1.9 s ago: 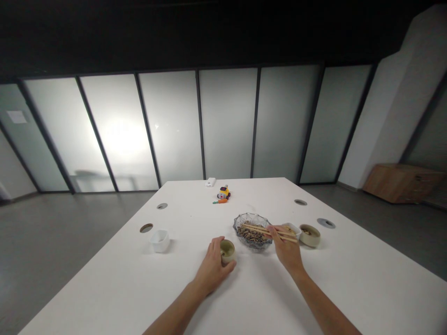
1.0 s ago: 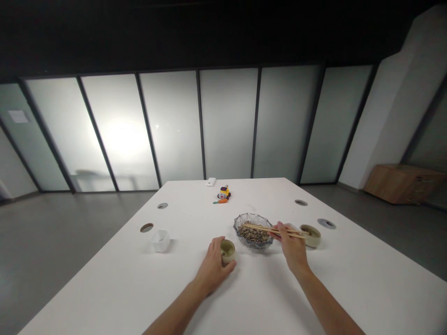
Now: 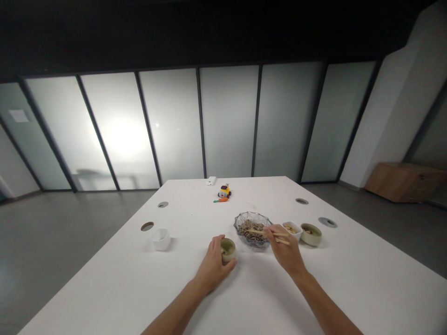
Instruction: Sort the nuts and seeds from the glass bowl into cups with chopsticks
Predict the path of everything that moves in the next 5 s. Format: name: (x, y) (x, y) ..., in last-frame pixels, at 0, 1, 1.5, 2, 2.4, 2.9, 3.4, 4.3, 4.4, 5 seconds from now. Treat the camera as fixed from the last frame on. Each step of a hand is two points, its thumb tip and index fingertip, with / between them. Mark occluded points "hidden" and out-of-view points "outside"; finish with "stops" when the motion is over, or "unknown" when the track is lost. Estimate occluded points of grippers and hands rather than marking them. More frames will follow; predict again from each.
pair of wooden chopsticks: (270, 235) (267, 235) (274, 227) (274, 230) (269, 233) (271, 231) (276, 228) (280, 228) (271, 231) (266, 233)
right hand: (265, 228)/(263, 236) (264, 230)/(260, 234) (277, 220)/(273, 225) (273, 223)/(271, 227) (266, 229)/(263, 232) (271, 226)/(266, 231) (279, 220)/(276, 225) (280, 219)/(276, 226) (270, 224)/(267, 229) (264, 229)/(261, 233)

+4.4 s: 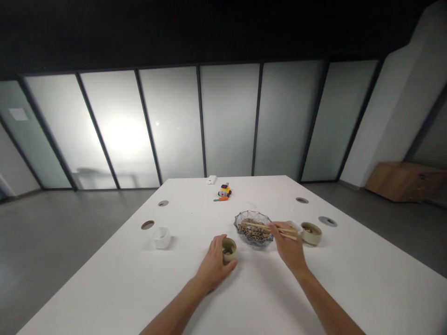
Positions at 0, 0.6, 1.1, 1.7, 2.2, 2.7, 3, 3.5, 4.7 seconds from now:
right hand: (271, 223)/(268, 228) (264, 228)/(262, 232) (263, 228)/(261, 232) (279, 219)/(274, 224) (275, 220)/(272, 224) (262, 232)/(260, 234) (267, 227)/(264, 231) (276, 221)/(271, 229) (267, 228)/(263, 233)

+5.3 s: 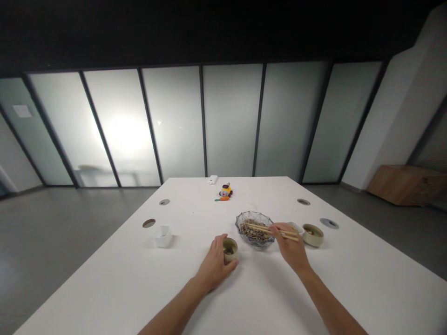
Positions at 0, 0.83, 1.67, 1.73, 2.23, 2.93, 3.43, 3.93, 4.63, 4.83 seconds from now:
pair of wooden chopsticks: (272, 232) (281, 227) (269, 246) (270, 246) (278, 251) (277, 267) (270, 272) (270, 269) (280, 261) (275, 262)
sunflower seed: hidden (241, 251) (241, 251) (241, 251) (241, 251) (241, 251) (241, 251) (241, 251) (238, 240) (227, 247)
right hand: (271, 225)/(269, 231) (289, 217)/(285, 224) (263, 235)/(270, 250) (265, 236)/(270, 251) (277, 241)/(275, 251) (275, 265)/(272, 269) (265, 271)/(261, 274) (267, 268)/(264, 271) (281, 259)/(275, 260) (276, 254)/(271, 257)

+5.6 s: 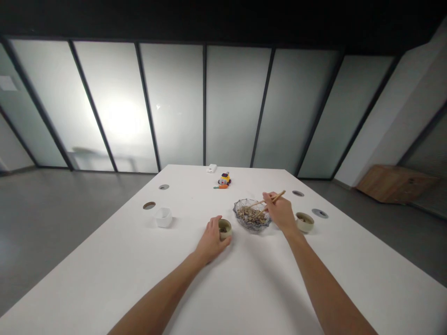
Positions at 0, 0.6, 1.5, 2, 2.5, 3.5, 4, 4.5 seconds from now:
pair of wooden chopsticks: (269, 201) (271, 217) (263, 216) (270, 216) hidden (266, 218) (267, 217) (275, 214)
right hand: (263, 193)/(263, 203) (265, 209)/(267, 218) (265, 208)/(265, 214) (265, 211)/(263, 217) unknown

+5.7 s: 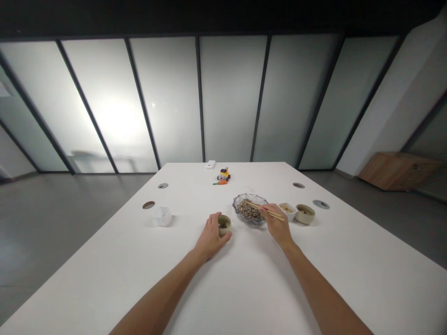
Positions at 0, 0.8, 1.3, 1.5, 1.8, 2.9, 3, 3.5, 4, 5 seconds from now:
pair of wooden chopsticks: (266, 210) (259, 211) (266, 212) (266, 212) (272, 208) (273, 210) (273, 210) (276, 208) (278, 209) (269, 211)
right hand: (261, 208)/(258, 210) (265, 202)/(260, 210) (260, 210)/(257, 212) (260, 210)/(257, 212) (269, 202)/(265, 207) (268, 204)/(266, 209) (268, 204)/(265, 210) (273, 202)/(270, 207) (273, 202)/(270, 209) (264, 204)/(261, 211)

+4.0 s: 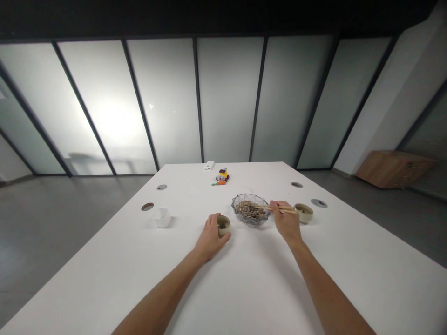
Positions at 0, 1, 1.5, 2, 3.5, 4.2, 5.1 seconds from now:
pair of wooden chopsticks: (277, 208) (267, 211) (269, 210) (265, 213) (269, 211) (260, 210) (267, 209)
right hand: (271, 202)/(269, 208) (263, 204)/(260, 211) (264, 205)/(260, 209) (258, 208)/(257, 212) (263, 205)/(262, 211) (261, 203)/(259, 209) (263, 204)/(260, 208)

